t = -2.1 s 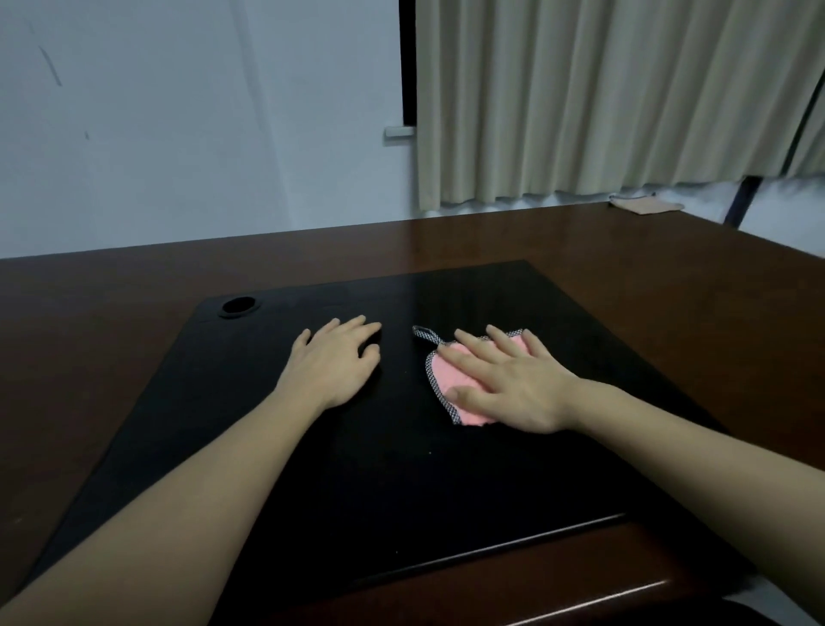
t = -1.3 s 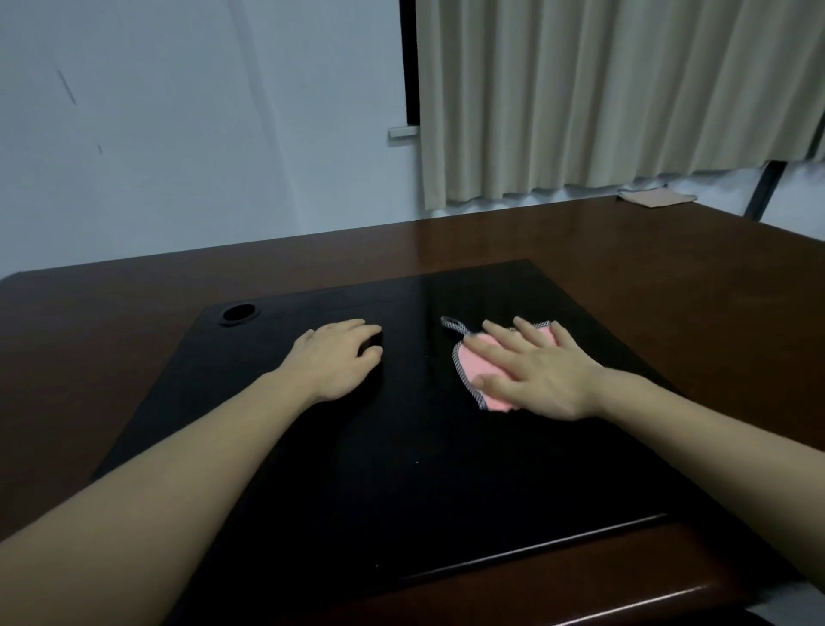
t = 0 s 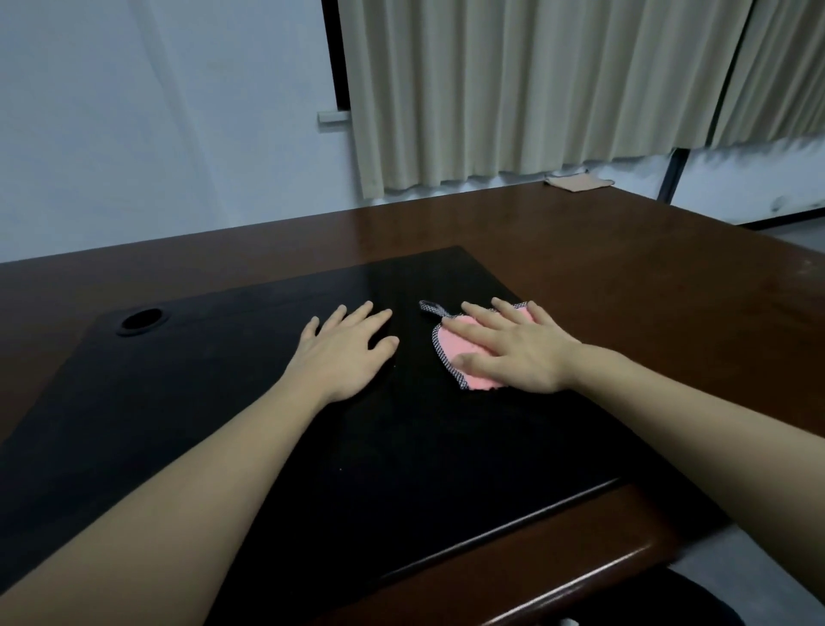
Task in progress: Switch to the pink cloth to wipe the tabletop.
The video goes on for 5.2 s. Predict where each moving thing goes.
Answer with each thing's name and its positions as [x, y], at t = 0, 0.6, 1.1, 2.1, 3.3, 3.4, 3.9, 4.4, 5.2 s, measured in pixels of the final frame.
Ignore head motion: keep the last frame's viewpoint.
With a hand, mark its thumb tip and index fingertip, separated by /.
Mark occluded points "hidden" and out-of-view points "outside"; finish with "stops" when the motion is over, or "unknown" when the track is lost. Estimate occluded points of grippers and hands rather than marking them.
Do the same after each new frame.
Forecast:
pink cloth with striped trim: [487, 346] [492, 290] [517, 333] [549, 281] [561, 277] [567, 286] [586, 302] [591, 300] [597, 301]
left hand: [394, 334]/[389, 307] [395, 333]/[393, 304] [393, 333]/[390, 306] [482, 298]/[468, 272] [494, 297]/[479, 270] stops
right hand: [456, 356]/[445, 316] [458, 292]/[461, 268] [489, 342]/[475, 305] [519, 282]/[514, 259] [531, 278]/[525, 255] [535, 290]/[527, 263] [558, 307]/[541, 276] [559, 305]/[544, 274] [567, 306]/[550, 275]

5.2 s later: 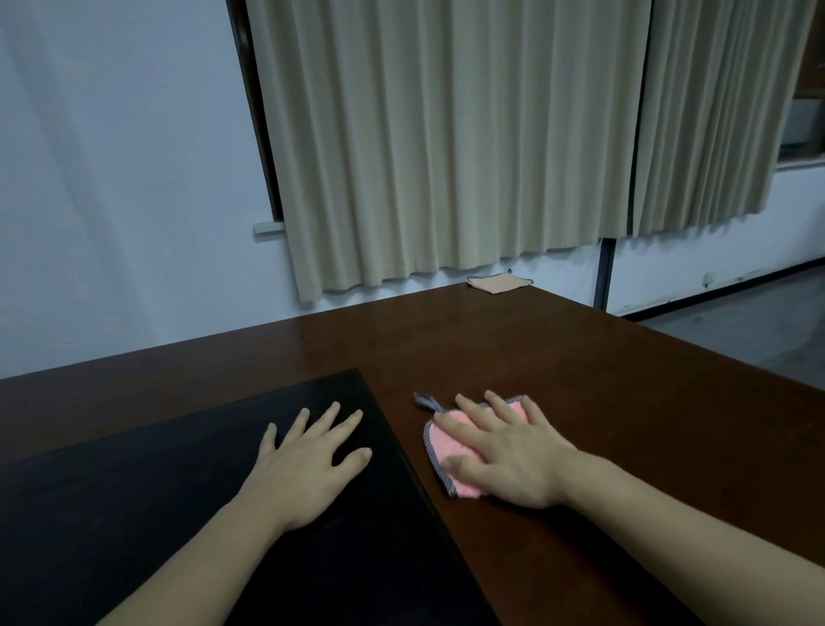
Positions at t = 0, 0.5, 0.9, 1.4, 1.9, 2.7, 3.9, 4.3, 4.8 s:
pink cloth with striped trim: [482, 445] [497, 416] [527, 490] [537, 399] [557, 461] [567, 460] [563, 387] [597, 447] [589, 364]
left hand: [368, 444]/[363, 405] [369, 443]/[364, 406] [407, 421]/[402, 383] [461, 420]/[451, 391] [462, 419]/[452, 390] [462, 419]/[452, 390] [462, 420]/[453, 390] [481, 404]/[474, 370] [533, 401]/[519, 372]
right hand: [443, 457]/[433, 411] [458, 422]/[454, 386] [491, 512]/[462, 449] [497, 402]/[496, 370] [524, 474]/[501, 421] [532, 473]/[510, 420] [527, 390]/[522, 362] [566, 459]/[540, 411] [555, 363]/[554, 340]

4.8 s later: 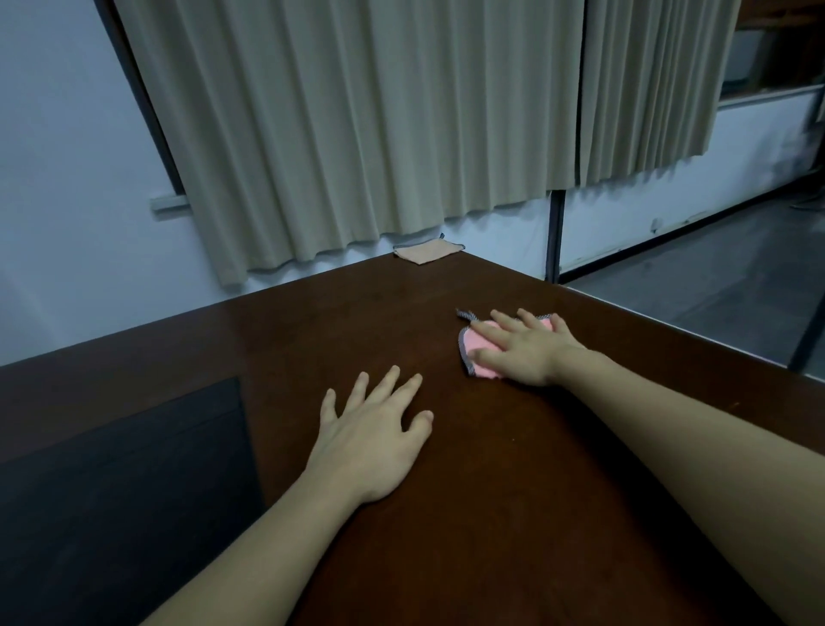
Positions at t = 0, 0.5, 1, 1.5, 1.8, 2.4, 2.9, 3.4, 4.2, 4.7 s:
pink cloth with striped trim: [508, 346] [534, 432] [511, 355] [546, 439] [555, 383] [560, 334] [603, 362] [633, 367] [638, 364] [588, 438]
left hand: [432, 405]/[422, 367] [433, 407]/[422, 370] [433, 405]/[423, 367] [439, 407]/[435, 362] [473, 384]/[462, 347] [489, 392]/[478, 357] [487, 392]/[477, 358] [489, 391]/[479, 358] [473, 426]/[465, 386] [467, 421]/[456, 378]
right hand: [468, 350]/[472, 319] [494, 449]/[481, 386] [472, 360]/[479, 325] [507, 457]/[492, 389] [515, 391]/[509, 345] [523, 336]/[528, 307] [568, 368]/[558, 329] [589, 368]/[587, 330] [594, 365]/[598, 329] [543, 449]/[531, 389]

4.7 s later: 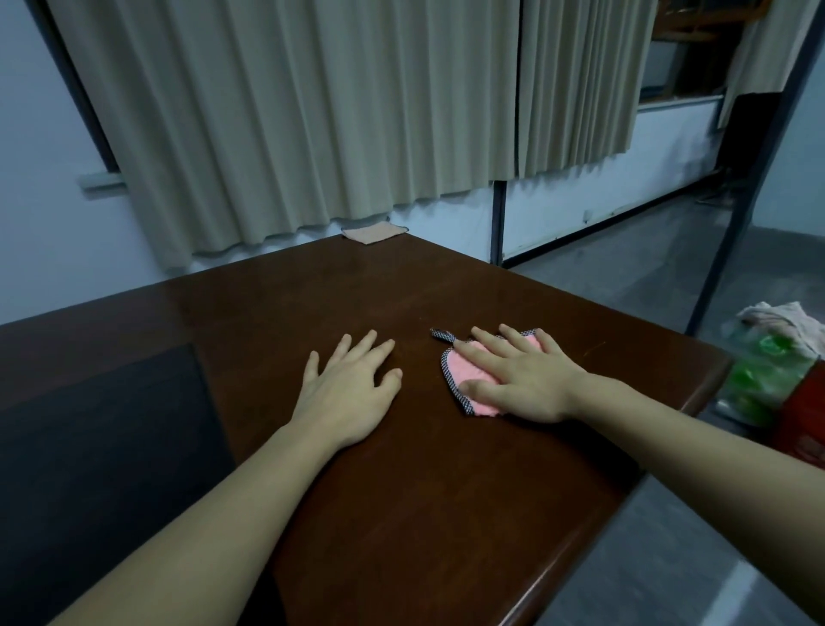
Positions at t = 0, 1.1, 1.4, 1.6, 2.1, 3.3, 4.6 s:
pink cloth with striped trim: [495, 372] [490, 370] [542, 320] [543, 335] [568, 352] [662, 355] [434, 444]
left hand: [400, 363]/[393, 333] [406, 367]/[397, 340] [406, 368]/[407, 335] [409, 368]/[414, 337] [462, 377]/[458, 350] [458, 380]/[458, 349] [341, 392]/[348, 360]
right hand: [459, 381]/[454, 339] [456, 379]/[451, 337] [509, 321]/[515, 294] [506, 338]/[510, 309] [537, 356]/[529, 321] [628, 352]/[623, 319] [403, 472]/[382, 406]

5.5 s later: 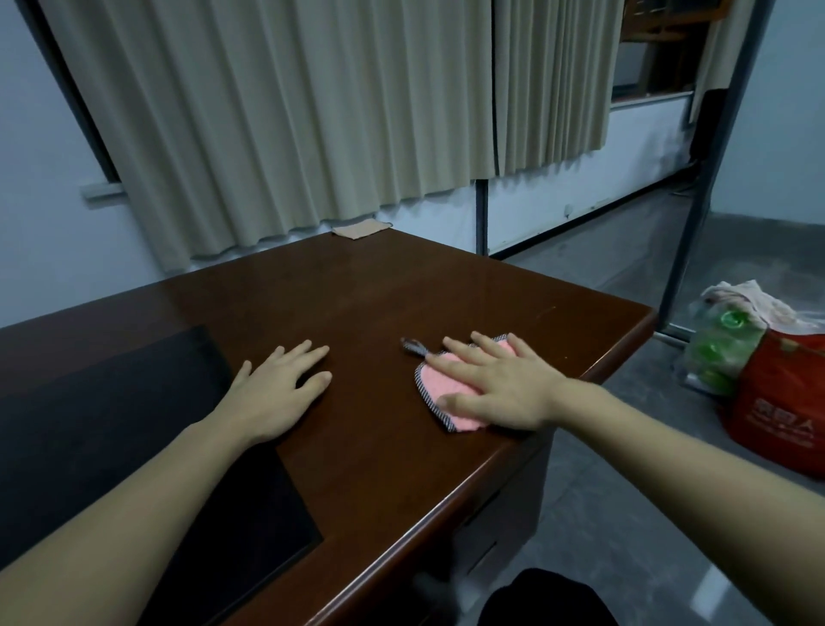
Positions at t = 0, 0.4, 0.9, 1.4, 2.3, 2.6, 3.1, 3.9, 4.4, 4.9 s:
pink cloth with striped trim: [470, 382] [427, 324] [384, 371] [402, 302] [388, 400] [361, 369] [315, 425] [279, 427] [292, 428] [284, 420]
left hand: [329, 368]/[328, 343] [303, 371]/[301, 345] [301, 372]/[300, 346] [303, 371]/[301, 344] [197, 424]/[198, 395] [192, 433]/[193, 402] [193, 433]/[194, 401] [189, 431]/[187, 400] [217, 428]/[216, 390] [325, 403]/[309, 365]
right hand: [438, 396]/[427, 352] [390, 331]/[397, 305] [351, 384]/[346, 346] [370, 307]/[377, 286] [352, 418]/[338, 375] [322, 382]/[320, 345] [278, 450]/[264, 403] [236, 451]/[229, 403] [295, 406]/[294, 367] [356, 369]/[347, 333]

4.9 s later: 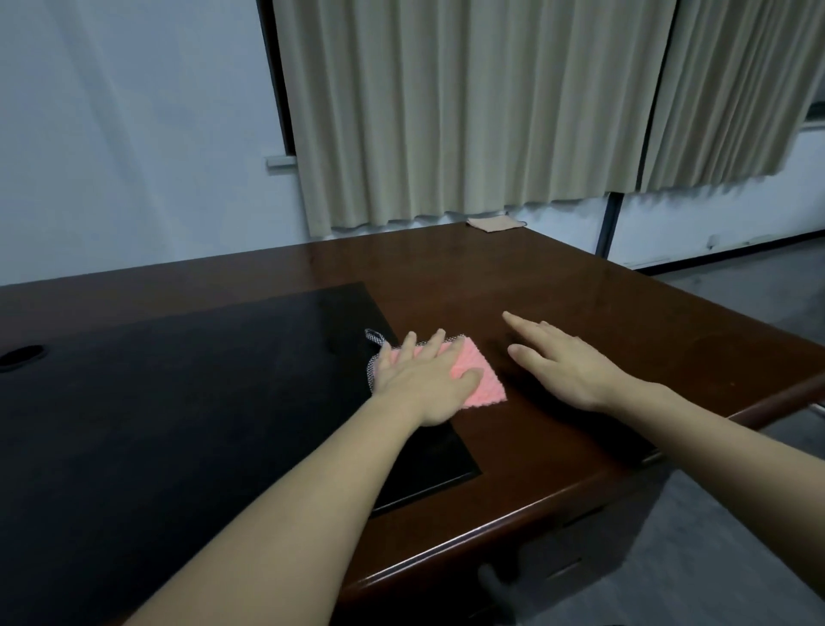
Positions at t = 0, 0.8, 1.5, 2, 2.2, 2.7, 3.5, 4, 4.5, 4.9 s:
pink cloth with striped trim: [434, 373] [312, 358] [289, 430] [307, 365] [294, 423] [248, 389] [235, 400] [217, 455] [175, 461] [246, 443]
left hand: [476, 367]/[460, 332] [345, 351]/[342, 321] [332, 431]/[342, 383] [354, 366]/[347, 332] [348, 431]/[363, 384] [309, 386]/[305, 353] [290, 397]/[293, 361] [271, 472]/[298, 406] [228, 478]/[267, 409] [308, 453]/[322, 399]
right hand: [510, 344]/[502, 311] [398, 358]/[386, 340] [400, 357]/[387, 341] [399, 357]/[386, 341] [400, 358]/[386, 342] [400, 358]/[387, 341] [400, 357]/[387, 341] [398, 357]/[386, 341] [318, 374]/[314, 356] [324, 372]/[315, 355]

